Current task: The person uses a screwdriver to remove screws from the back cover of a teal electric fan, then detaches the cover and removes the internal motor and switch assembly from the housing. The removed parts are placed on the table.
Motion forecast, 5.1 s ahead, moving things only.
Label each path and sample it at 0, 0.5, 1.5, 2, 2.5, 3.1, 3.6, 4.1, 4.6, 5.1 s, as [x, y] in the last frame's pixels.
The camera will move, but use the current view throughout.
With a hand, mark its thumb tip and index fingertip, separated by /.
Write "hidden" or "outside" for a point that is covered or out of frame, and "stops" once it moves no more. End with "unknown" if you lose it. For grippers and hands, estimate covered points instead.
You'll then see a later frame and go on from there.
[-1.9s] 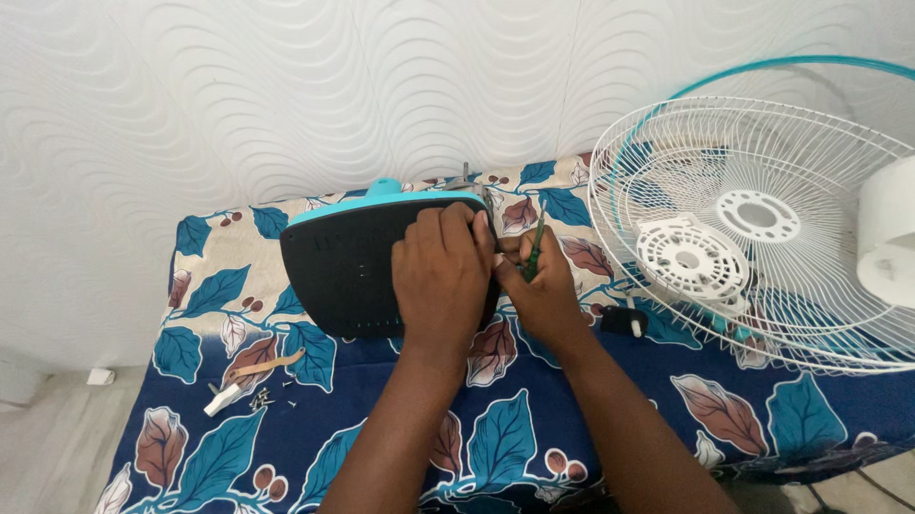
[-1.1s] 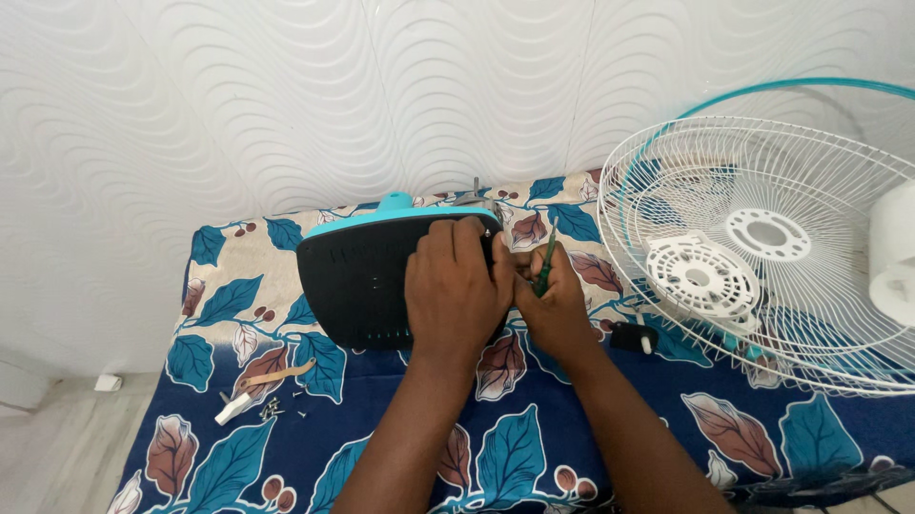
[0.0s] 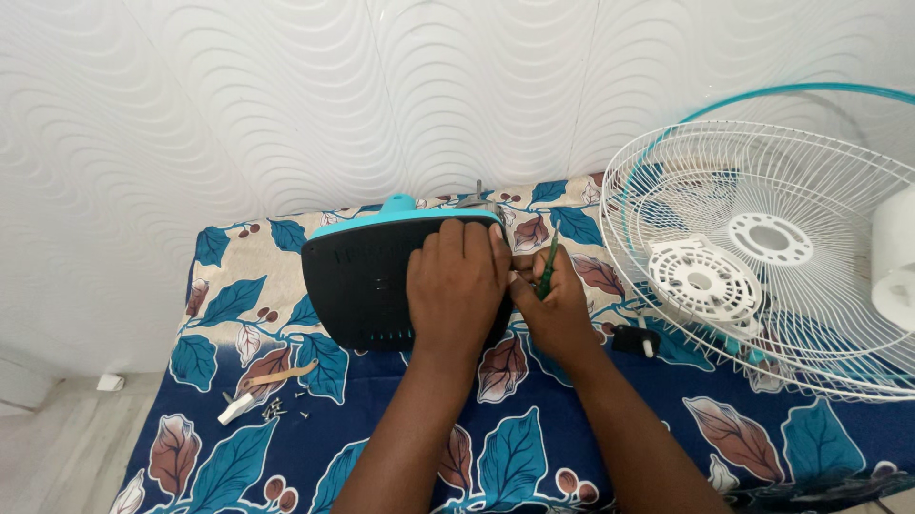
black plastic base cover: [403, 284] [405, 284] [408, 285] [406, 285] [414, 281] [431, 282] [486, 264] [638, 263] [722, 269] [757, 258]
teal fan base housing: [402, 216] [404, 216] [400, 215] [399, 216] [407, 211] [413, 274] stops
green screwdriver: [549, 264] [551, 265] [549, 267] [559, 270] [563, 271] [585, 270] [640, 275] [744, 280] [829, 346] [901, 315]
left hand: [495, 227]/[480, 248] [497, 232]/[482, 243] [275, 379]/[268, 376] [317, 285]/[312, 290] [325, 286]/[317, 299] [342, 301]/[325, 305] [412, 302]/[387, 286] [573, 325]/[576, 317] [646, 337]/[673, 322] [689, 313]/[701, 276]
right hand: [513, 280]/[533, 275] [515, 280]/[535, 275] [510, 278]/[536, 276] [507, 279]/[537, 279] [511, 280]/[541, 279] [532, 270]/[565, 276] [588, 268]/[613, 275] [743, 291]/[677, 270] [781, 317]/[774, 299] [825, 294]/[848, 307]

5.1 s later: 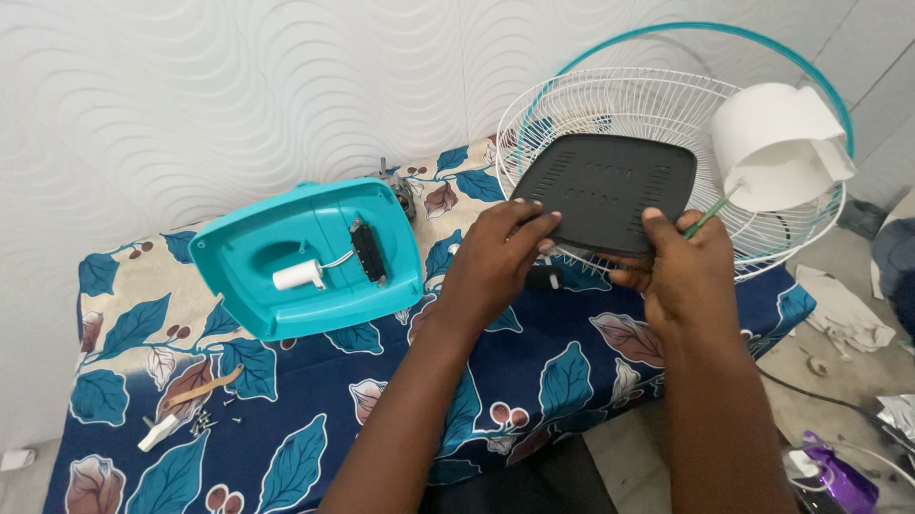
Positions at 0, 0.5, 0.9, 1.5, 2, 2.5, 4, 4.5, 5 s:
teal fan base housing: [307, 258] [307, 258] [307, 258] [307, 258] [315, 256] [323, 253] [309, 253] [333, 247] [343, 241]
green screwdriver: [706, 216] [714, 211] [714, 204] [452, 234] [426, 239] [433, 238] [425, 237] [379, 270] [385, 285]
white cylindrical capacitor with wires: [297, 276] [297, 276] [297, 276] [297, 276] [300, 273] [309, 275] [304, 291] [321, 284] [324, 272]
left hand: [553, 248]/[556, 214] [573, 240]/[579, 209] [570, 249]/[575, 208] [434, 290]/[436, 272] [303, 290]/[276, 264] [322, 289]/[283, 266] [319, 296]/[291, 285] [331, 294]/[310, 275] [332, 286]/[300, 263]
right hand: [654, 211]/[673, 218] [641, 243]/[689, 242] [656, 230]/[696, 241] [428, 241]/[445, 241] [402, 252]/[414, 241] [413, 244]/[418, 244] [413, 247]/[420, 230] [384, 284]/[384, 262] [372, 288]/[373, 268]

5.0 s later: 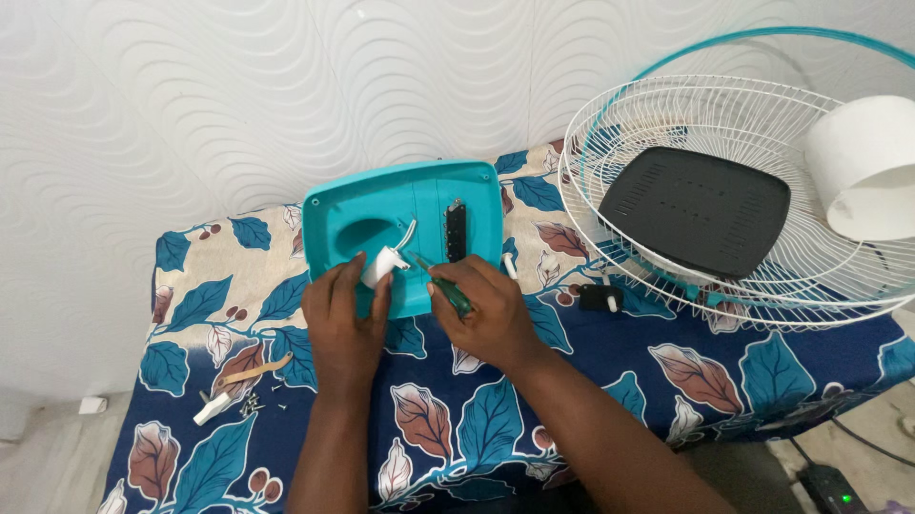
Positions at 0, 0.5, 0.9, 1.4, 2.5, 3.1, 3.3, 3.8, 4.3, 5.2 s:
teal fan base housing: [405, 237] [395, 235] [400, 224] [406, 233] [384, 243] [379, 249] [383, 248] [392, 240] stops
green screwdriver: [445, 287] [444, 286] [446, 284] [445, 284] [428, 304] [429, 310] [431, 310] [424, 305] stops
white cylindrical capacitor with wires: [382, 267] [380, 249] [383, 238] [389, 244] [371, 270] [367, 272] [370, 269] [381, 264] stops
left hand: [389, 281]/[360, 257] [382, 265]/[331, 242] [364, 255]/[319, 224] [373, 259]/[334, 229] [363, 284]/[349, 266] [362, 286]/[342, 263] [374, 282]/[350, 258] [387, 280]/[365, 256] [387, 280]/[367, 256] [389, 281]/[371, 260]
right hand: [432, 289]/[434, 269] [430, 289]/[433, 268] [434, 285]/[437, 267] [431, 288]/[434, 269] [415, 310]/[423, 294] [411, 313]/[420, 301] [413, 313]/[422, 299] [410, 310]/[419, 296] [408, 307]/[424, 296] [406, 308]/[429, 299]

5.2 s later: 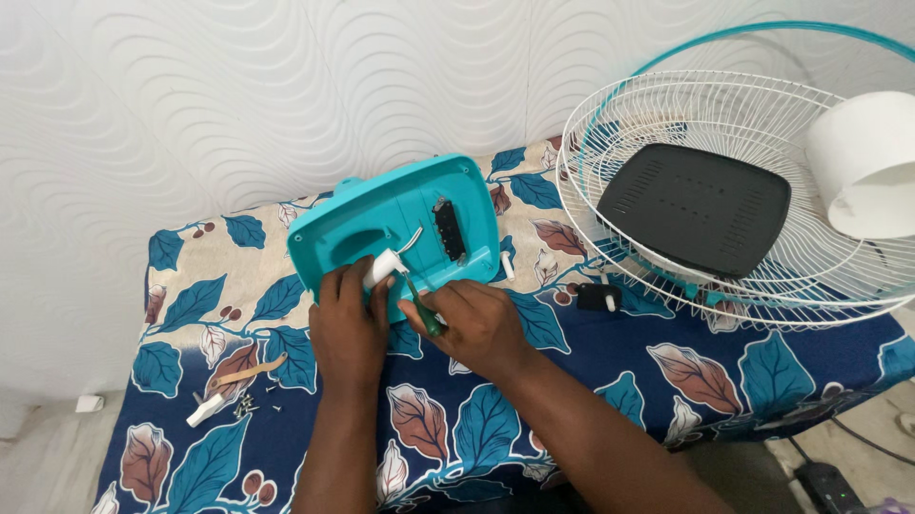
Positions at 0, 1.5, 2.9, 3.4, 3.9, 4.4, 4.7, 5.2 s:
right hand: [404, 309]/[427, 300] [406, 317]/[418, 296] [409, 322]/[407, 304] [417, 319]/[414, 310] [419, 321]/[413, 313] [405, 307]/[422, 304] [413, 292]/[419, 279] [419, 302]/[406, 265]

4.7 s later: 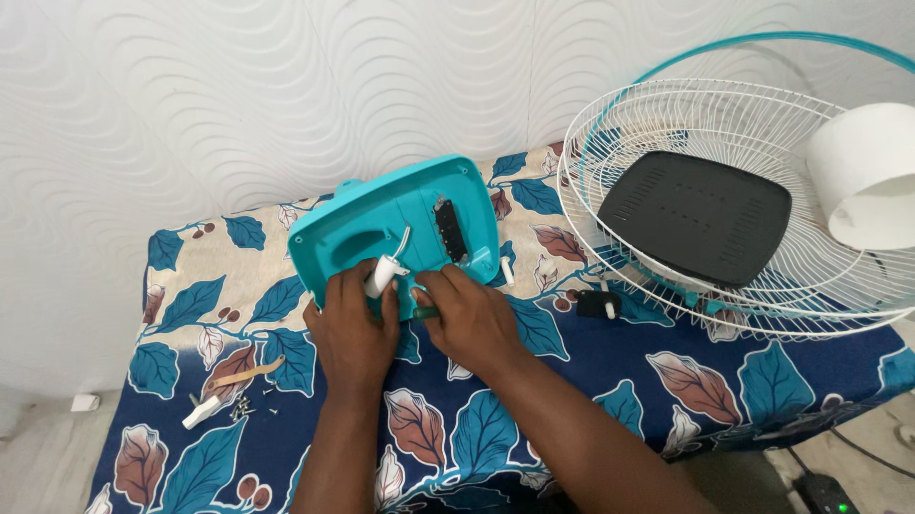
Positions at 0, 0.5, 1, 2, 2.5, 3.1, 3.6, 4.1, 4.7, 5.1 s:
green screwdriver: [420, 297] [420, 297] [420, 304] [413, 288] [412, 292] [415, 288] [414, 288] [415, 289] [433, 285] [439, 282]
left hand: [393, 286]/[372, 263] [387, 285]/[378, 279] [399, 285]/[380, 259] [400, 288]/[380, 267] [397, 285]/[379, 271] [400, 285]/[380, 271] [399, 286]/[378, 270] [398, 287]/[379, 269] [411, 289]/[388, 267] [410, 285]/[396, 266]
right hand: [415, 296]/[422, 284] [422, 306]/[409, 269] [426, 313]/[407, 266] [411, 290]/[416, 275] [408, 284]/[413, 269] [410, 286]/[417, 267] [410, 286]/[418, 270] [408, 289]/[416, 270] [417, 284]/[425, 269] [411, 284]/[417, 274]

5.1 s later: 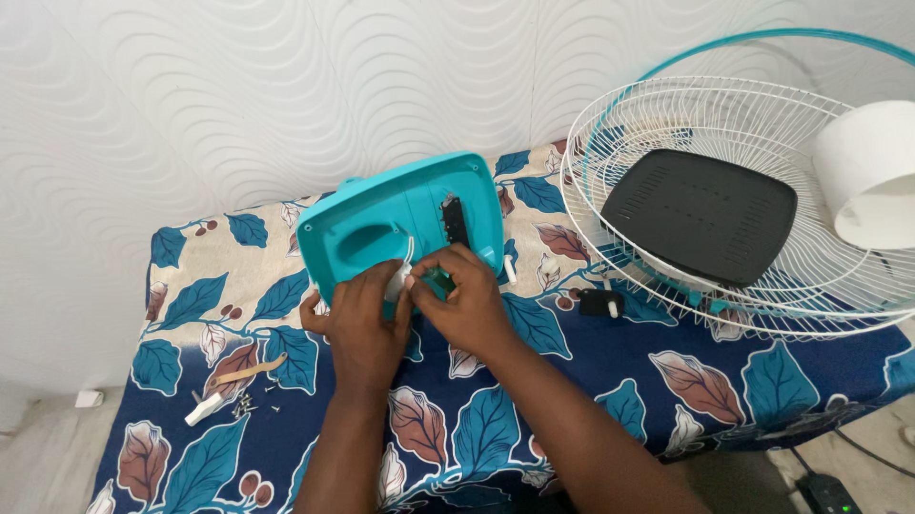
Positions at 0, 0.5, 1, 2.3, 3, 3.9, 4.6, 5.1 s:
green screwdriver: [442, 281] [436, 288] [434, 289] [419, 303] [420, 302] [445, 312] [523, 295] [556, 274]
white cylindrical capacitor with wires: [397, 281] [400, 270] [402, 301] [403, 306] [403, 306] [418, 308] [519, 273] [559, 261]
left hand: [412, 284]/[399, 265] [404, 287]/[397, 269] [388, 295]/[389, 282] [361, 367]/[349, 373] [233, 408]/[226, 408] [428, 329]/[402, 305] [484, 319]/[473, 295] [465, 313]/[461, 292]
right hand: [414, 283]/[419, 273] [409, 285]/[415, 271] [411, 287]/[406, 275] [419, 302]/[400, 286] [418, 301]/[399, 285] [435, 320]/[424, 304] [516, 293]/[519, 280] [555, 278]/[557, 272]

